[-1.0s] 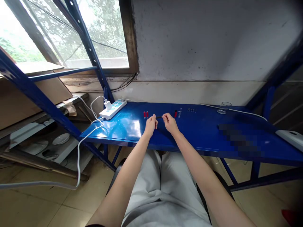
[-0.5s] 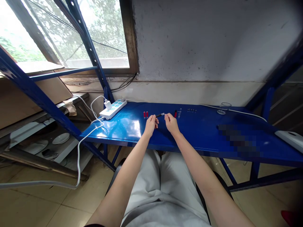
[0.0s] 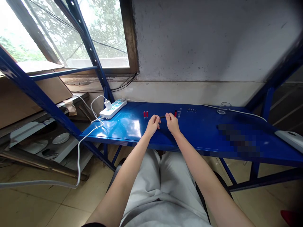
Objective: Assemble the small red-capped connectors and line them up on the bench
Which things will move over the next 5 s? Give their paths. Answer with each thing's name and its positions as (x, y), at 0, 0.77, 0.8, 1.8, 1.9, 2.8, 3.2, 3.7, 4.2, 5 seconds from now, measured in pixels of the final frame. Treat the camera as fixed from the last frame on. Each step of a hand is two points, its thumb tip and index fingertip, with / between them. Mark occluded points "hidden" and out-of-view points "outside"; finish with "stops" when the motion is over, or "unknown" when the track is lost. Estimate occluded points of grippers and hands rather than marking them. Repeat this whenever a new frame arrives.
right hand: (166, 114)/(168, 121) (165, 115)/(166, 121) (166, 115)/(167, 121) (166, 115)/(167, 121) (166, 115)/(167, 121) (159, 119)/(160, 119) (158, 122)/(158, 122) (160, 120)/(162, 122) (179, 121)/(182, 122) (175, 118)/(177, 120)

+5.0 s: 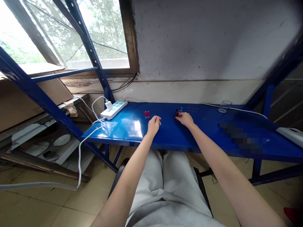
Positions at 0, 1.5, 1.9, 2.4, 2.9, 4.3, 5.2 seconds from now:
red connector cap: (149, 113) (149, 113) (149, 113) (149, 113) (149, 113) (161, 108) (160, 114)
left hand: (158, 117)/(161, 120) (159, 118)/(162, 121) (159, 118)/(162, 121) (159, 118)/(162, 121) (146, 107)/(146, 105) (158, 109)/(159, 107) (157, 113)/(158, 115)
right hand: (176, 118)/(178, 119) (182, 118)/(184, 119) (181, 118)/(182, 118) (180, 118)/(181, 119) (182, 120)/(185, 118) (168, 107)/(166, 113) (167, 113)/(165, 116)

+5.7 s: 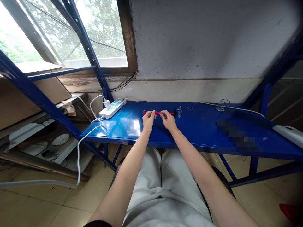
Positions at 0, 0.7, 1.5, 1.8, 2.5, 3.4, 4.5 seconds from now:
red connector cap: (157, 113) (149, 111) (163, 115) (171, 119) (175, 117) stops
clear plastic connector insert: (161, 113) (159, 112) hidden hidden (179, 118) (179, 117) hidden
left hand: (155, 111)/(156, 113) (151, 111)/(152, 113) (166, 117)/(164, 117) (174, 121)/(171, 121) (175, 118)/(174, 120) (175, 117)/(172, 116) (147, 108)/(150, 112)
right hand: (161, 115)/(159, 113) (162, 115)/(160, 114) (173, 118)/(172, 117) (186, 120)/(185, 120) (179, 119)/(180, 120) (179, 119)/(180, 119) (159, 113)/(160, 113)

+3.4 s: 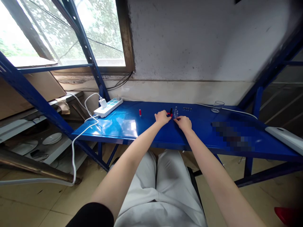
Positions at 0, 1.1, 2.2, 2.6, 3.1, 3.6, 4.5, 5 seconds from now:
red connector cap: (140, 112) (145, 111) (151, 115) (148, 114) (148, 114) (144, 112) (170, 117) (170, 117)
clear plastic connector insert: hidden (148, 112) (152, 114) (153, 114) (152, 115) (155, 111) (177, 119) (176, 120)
left hand: (171, 117)/(167, 116) (143, 107)/(146, 111) (149, 112)/(152, 115) (145, 110)/(149, 114) (145, 110)/(148, 114) (145, 111)/(145, 113) (172, 119)/(170, 119) (172, 120)/(168, 120)
right hand: (175, 119)/(176, 119) (155, 111)/(155, 112) (155, 114)/(157, 120) (156, 113)/(156, 118) (152, 116)/(152, 116) (155, 114)/(156, 116) (176, 120)/(177, 121) (175, 121)/(177, 122)

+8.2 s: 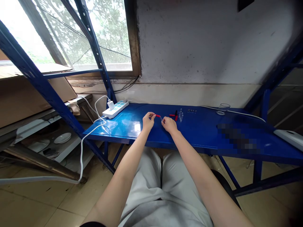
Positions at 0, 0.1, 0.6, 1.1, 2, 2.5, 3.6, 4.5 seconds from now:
red connector cap: (158, 116) (158, 116) (163, 116) (160, 119) (156, 116) (149, 114) (146, 113) (147, 114)
clear plastic connector insert: (161, 118) (161, 118) hidden hidden hidden hidden hidden (147, 117)
left hand: (154, 115)/(155, 115) (155, 115)/(155, 115) (161, 119)/(163, 112) (158, 117)/(157, 116) (159, 118)/(158, 119) (151, 116)/(149, 118) (147, 113)/(145, 116) (173, 119)/(175, 117)
right hand: (163, 122)/(163, 123) (163, 122)/(163, 122) (164, 120)/(164, 120) (162, 121)/(162, 121) (160, 120)/(160, 119) (161, 120)/(161, 117) (188, 108)/(187, 108) (183, 122)/(183, 122)

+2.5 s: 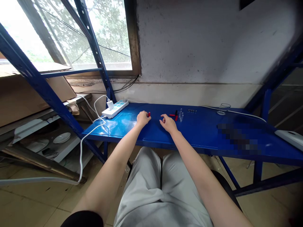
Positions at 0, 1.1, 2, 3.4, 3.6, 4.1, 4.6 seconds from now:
left hand: (150, 116)/(148, 117) (146, 113)/(145, 116) (173, 119)/(174, 117) (170, 118)/(170, 118) (170, 118)/(170, 118) (170, 117)/(171, 116) (174, 120)/(176, 115)
right hand: (161, 120)/(160, 117) (188, 108)/(187, 107) (183, 122)/(183, 122) (181, 121)/(181, 123) (181, 121)/(180, 122) (181, 121)/(179, 122) (178, 120)/(179, 120)

